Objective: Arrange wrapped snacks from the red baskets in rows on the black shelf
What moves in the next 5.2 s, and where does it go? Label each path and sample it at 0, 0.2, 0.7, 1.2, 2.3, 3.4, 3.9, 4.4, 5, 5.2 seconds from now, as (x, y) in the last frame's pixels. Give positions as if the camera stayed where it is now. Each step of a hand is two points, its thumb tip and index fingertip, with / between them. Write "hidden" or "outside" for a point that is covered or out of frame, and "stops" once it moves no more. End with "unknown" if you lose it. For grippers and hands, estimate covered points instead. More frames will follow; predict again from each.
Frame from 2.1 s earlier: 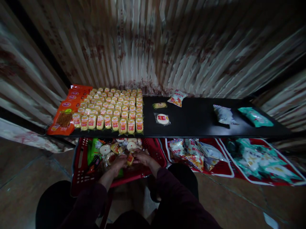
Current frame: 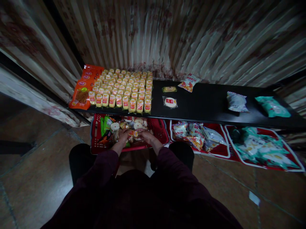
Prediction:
yellow wrapped cake with red label: (133, 134) (134, 133) (134, 134) (134, 131) (133, 130) (130, 133) (130, 132) (129, 129) (123, 122) (121, 114)
right hand: (137, 135)/(136, 131) (138, 132)/(139, 129) (137, 131)/(140, 128) (136, 132)/(137, 129) (135, 132)/(136, 129) (135, 131)/(133, 129) (135, 132)/(131, 128) (131, 131)/(131, 129) (125, 127)/(125, 122) (122, 122)/(123, 116)

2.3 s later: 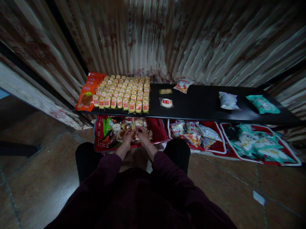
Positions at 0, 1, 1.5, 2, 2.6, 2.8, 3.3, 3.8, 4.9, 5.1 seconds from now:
yellow wrapped cake with red label: (133, 128) (131, 131) (130, 131) (130, 128) (125, 121) (123, 115) (119, 108) stops
right hand: (135, 130)/(136, 127) (135, 130)/(133, 127) (135, 131)/(131, 127) (132, 130)/(132, 128) (126, 126)/(125, 121) (123, 121)/(124, 116) (122, 115)/(120, 110) (123, 116)/(120, 110) (125, 119)/(120, 111) (125, 120)/(121, 112)

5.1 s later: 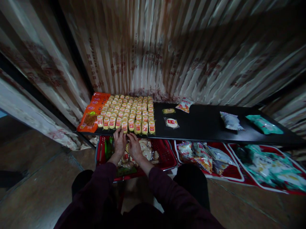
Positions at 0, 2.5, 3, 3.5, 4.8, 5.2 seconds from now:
right hand: (131, 143)/(126, 134) (134, 158)/(130, 154) (137, 157)/(135, 150) (137, 154)/(135, 153) (140, 154)/(141, 154) (143, 151)/(142, 153)

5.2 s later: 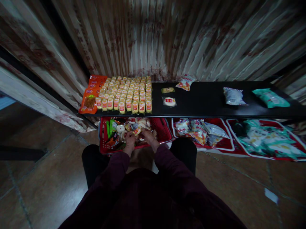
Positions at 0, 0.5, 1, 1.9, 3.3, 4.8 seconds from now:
yellow wrapped cake with red label: (137, 132) (137, 132) (137, 132) (133, 130) (116, 108) (117, 107)
left hand: (135, 133)/(133, 131) (137, 134)/(135, 134) (137, 135)/(135, 134) (134, 134)/(132, 133) (112, 114)/(112, 111) (117, 111)/(114, 107)
right hand: (141, 128)/(140, 130) (139, 132)/(140, 131) (139, 130)/(140, 130) (135, 132)/(136, 131) (118, 121)/(113, 112) (124, 119)/(119, 111)

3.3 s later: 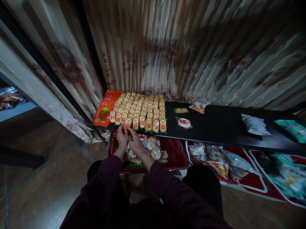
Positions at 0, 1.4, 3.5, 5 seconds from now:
yellow wrapped cake with red label: hidden hidden (135, 143) (144, 151)
left hand: (125, 129)/(125, 126) (130, 127)/(127, 122) (137, 147)/(136, 141) unknown
right hand: (130, 138)/(126, 128) (136, 136)/(132, 127) (137, 146)/(136, 144) (148, 150)/(146, 148)

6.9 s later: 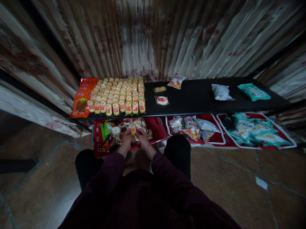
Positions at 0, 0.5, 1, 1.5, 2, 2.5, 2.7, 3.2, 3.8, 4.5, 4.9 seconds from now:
yellow wrapped cake with red label: (133, 130) (132, 129) (132, 130) (134, 129) (135, 129) (133, 129) (129, 129) (114, 122) (99, 114) (102, 109) (102, 109)
left hand: (133, 133)/(132, 129) (133, 132)/(133, 130) (131, 133)/(132, 132) (134, 134)/(132, 129) (134, 135)/(132, 129) (133, 135)/(131, 132) (129, 134)/(128, 131) (113, 129)/(111, 125) (100, 120)/(98, 115) (101, 114)/(101, 112) (101, 113)/(101, 110)
right hand: (135, 133)/(135, 129) (136, 132)/(135, 128) (137, 133)/(135, 129) (134, 132)/(133, 129) (136, 132)/(135, 129) (134, 133)/(134, 128) (131, 133)/(131, 127) (116, 127)/(116, 124) (105, 123)/(101, 116) (107, 122)/(101, 115) (128, 114)/(127, 105)

